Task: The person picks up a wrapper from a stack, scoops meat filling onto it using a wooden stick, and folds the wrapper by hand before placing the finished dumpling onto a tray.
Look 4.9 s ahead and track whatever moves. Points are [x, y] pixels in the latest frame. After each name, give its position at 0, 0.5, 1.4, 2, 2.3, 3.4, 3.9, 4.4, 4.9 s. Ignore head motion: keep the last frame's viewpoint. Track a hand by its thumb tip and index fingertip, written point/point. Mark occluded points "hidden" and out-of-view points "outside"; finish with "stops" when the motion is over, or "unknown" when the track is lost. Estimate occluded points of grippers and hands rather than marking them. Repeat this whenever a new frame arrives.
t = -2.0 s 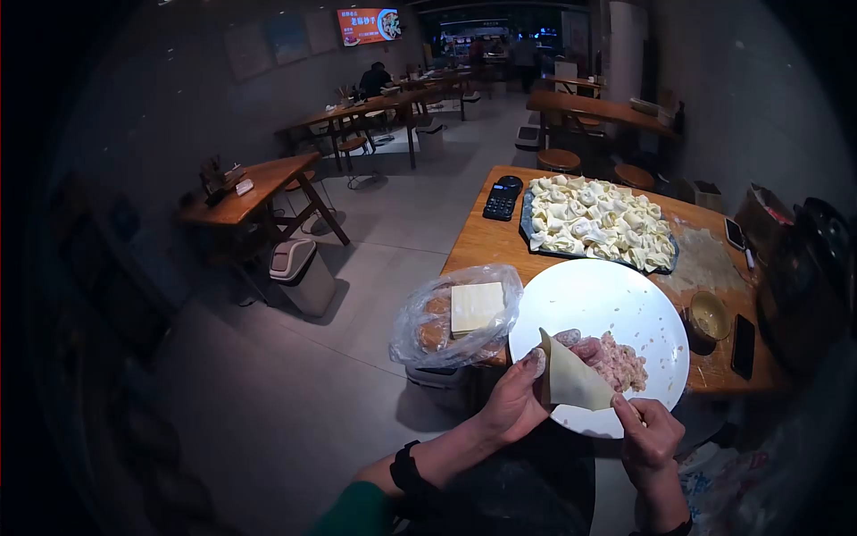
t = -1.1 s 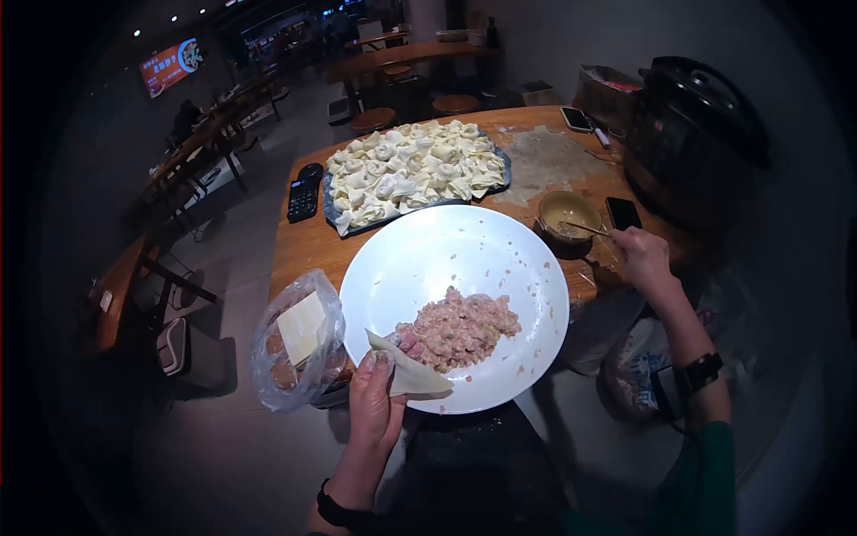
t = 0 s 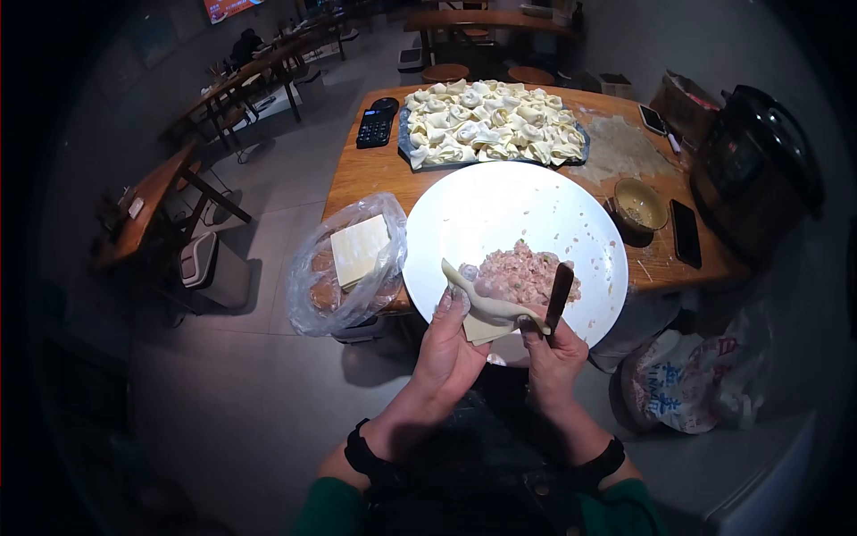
flat wooden stick: [558, 299] [458, 316] [554, 240] [632, 273] [632, 275] [577, 298] [553, 342] [564, 329] [542, 347]
pale square dumpling wrapper: hidden hidden hidden hidden hidden [361, 239] [362, 237] [342, 257] [427, 388]
left hand: [457, 294]/[469, 271] [475, 311]/[482, 286] [361, 261]/[363, 255] [457, 153]/[469, 137] [451, 132]/[456, 120] [361, 271]/[365, 262] [366, 267]/[367, 262] [299, 261]/[323, 251] [401, 367]/[426, 363]
right hand: [518, 325]/[522, 307] [503, 295]/[506, 289] [585, 275]/[574, 256] [643, 300]/[637, 281] [643, 301]/[636, 285] [610, 332]/[598, 310] [595, 364]/[574, 346] [599, 362]/[586, 339] [595, 380]/[576, 356]

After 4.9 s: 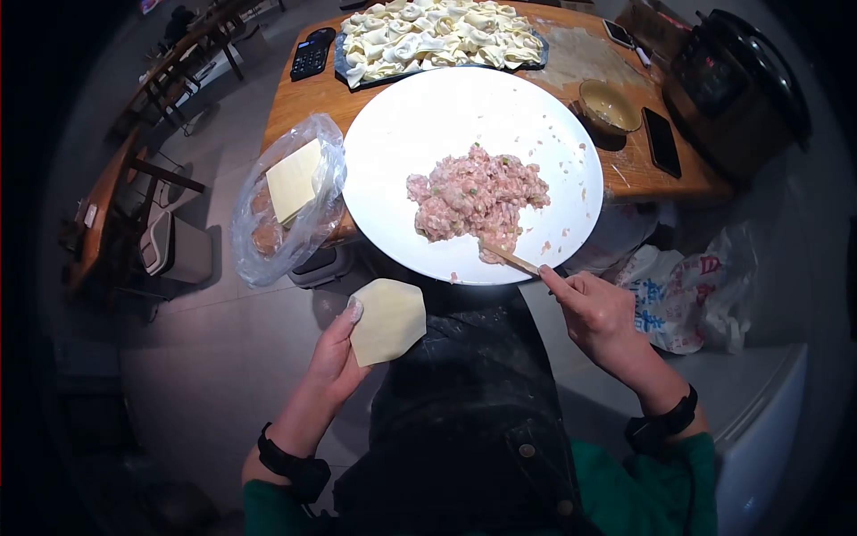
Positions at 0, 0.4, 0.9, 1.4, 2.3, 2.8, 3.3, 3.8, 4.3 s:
flat wooden stick: [512, 259] [515, 251] [487, 312] [494, 308] [558, 200] [584, 107] [485, 185] [440, 226] [531, 6]
pale square dumpling wrapper: [387, 322] [453, 315] [442, 321] [418, 286] [392, 217] [428, 206] [452, 211] [478, 235] hidden
left hand: [353, 301]/[382, 293] [423, 284]/[454, 281] [409, 295]/[447, 287] [372, 272]/[417, 251] [363, 191]/[370, 170] [419, 180]/[432, 166] [413, 186]/[432, 158] [461, 226]/[470, 195] [314, 172]/[318, 134]
right hand: [578, 294]/[552, 266] [566, 292]/[545, 261] [555, 345]/[524, 323] [552, 330]/[532, 307] [598, 222]/[586, 200] [613, 129]/[608, 129] [474, 257]/[488, 216] [503, 218]/[488, 183] [543, 26]/[545, 21]

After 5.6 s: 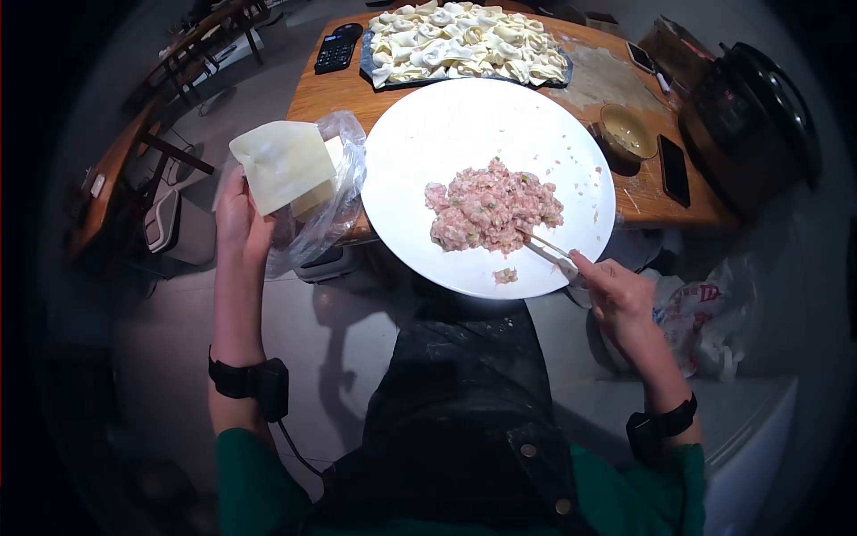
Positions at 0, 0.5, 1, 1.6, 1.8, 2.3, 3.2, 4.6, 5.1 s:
flat wooden stick: [548, 245] [533, 271] [528, 266] [487, 332] [472, 289] [496, 248] [531, 187] [561, 20] [571, 188]
pale square dumpling wrapper: [283, 165] [376, 314] [467, 323] [446, 321] [450, 285] [435, 255] [457, 231] hidden hidden
left hand: [240, 160]/[260, 148] [347, 299]/[368, 285] [446, 298]/[477, 290] [411, 310]/[451, 297] [396, 271]/[441, 250] [404, 236]/[428, 184] [455, 205]/[469, 191] [323, 180]/[330, 149] [318, 187]/[317, 179]
right hand: [595, 282]/[577, 255] [587, 298]/[564, 278] [580, 306]/[558, 277] [542, 356]/[524, 327] [530, 321]/[509, 279] [517, 304]/[489, 280] [577, 211]/[572, 217] [556, 48]/[551, 45] [590, 236]/[579, 218]

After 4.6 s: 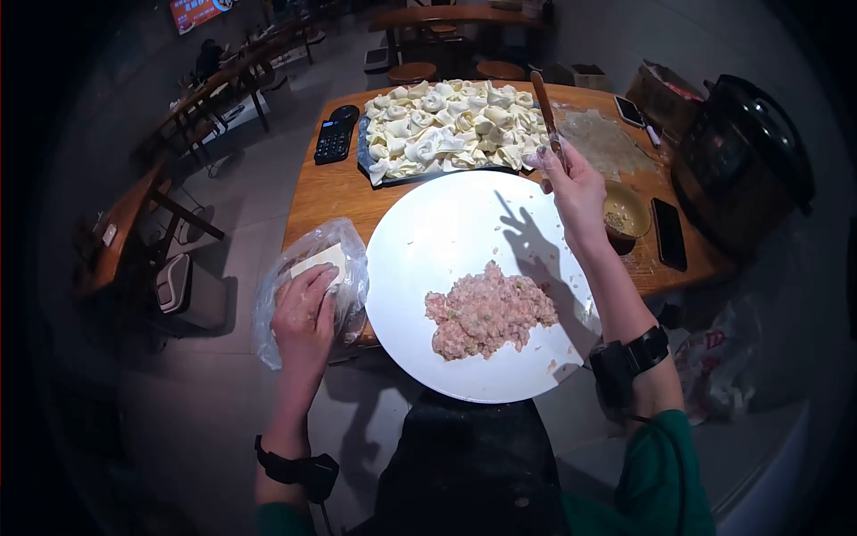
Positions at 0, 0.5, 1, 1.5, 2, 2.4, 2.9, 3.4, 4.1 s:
flat wooden stick: [546, 113] [563, 292] [550, 346] [540, 344] [539, 362] [528, 375] [487, 407] [480, 413] [513, 382]
pale square dumpling wrapper: [321, 265] [320, 277] [269, 267] [357, 390] [443, 421] [468, 423] [469, 427] [458, 410] [435, 369]
left hand: [329, 299]/[332, 272] [325, 298]/[323, 291] [238, 274]/[255, 258] [315, 379]/[336, 362] [419, 403]/[444, 404] [445, 402]/[473, 396] [441, 405]/[476, 393] [412, 402]/[450, 383] [403, 354]/[411, 320]
right hand: [543, 146]/[538, 140] [581, 337]/[572, 318] [590, 374]/[574, 356] [588, 373]/[568, 354] [583, 386]/[563, 370] [577, 396]/[553, 382] [550, 435]/[520, 418] [524, 433]/[505, 405] [558, 398]/[546, 383]

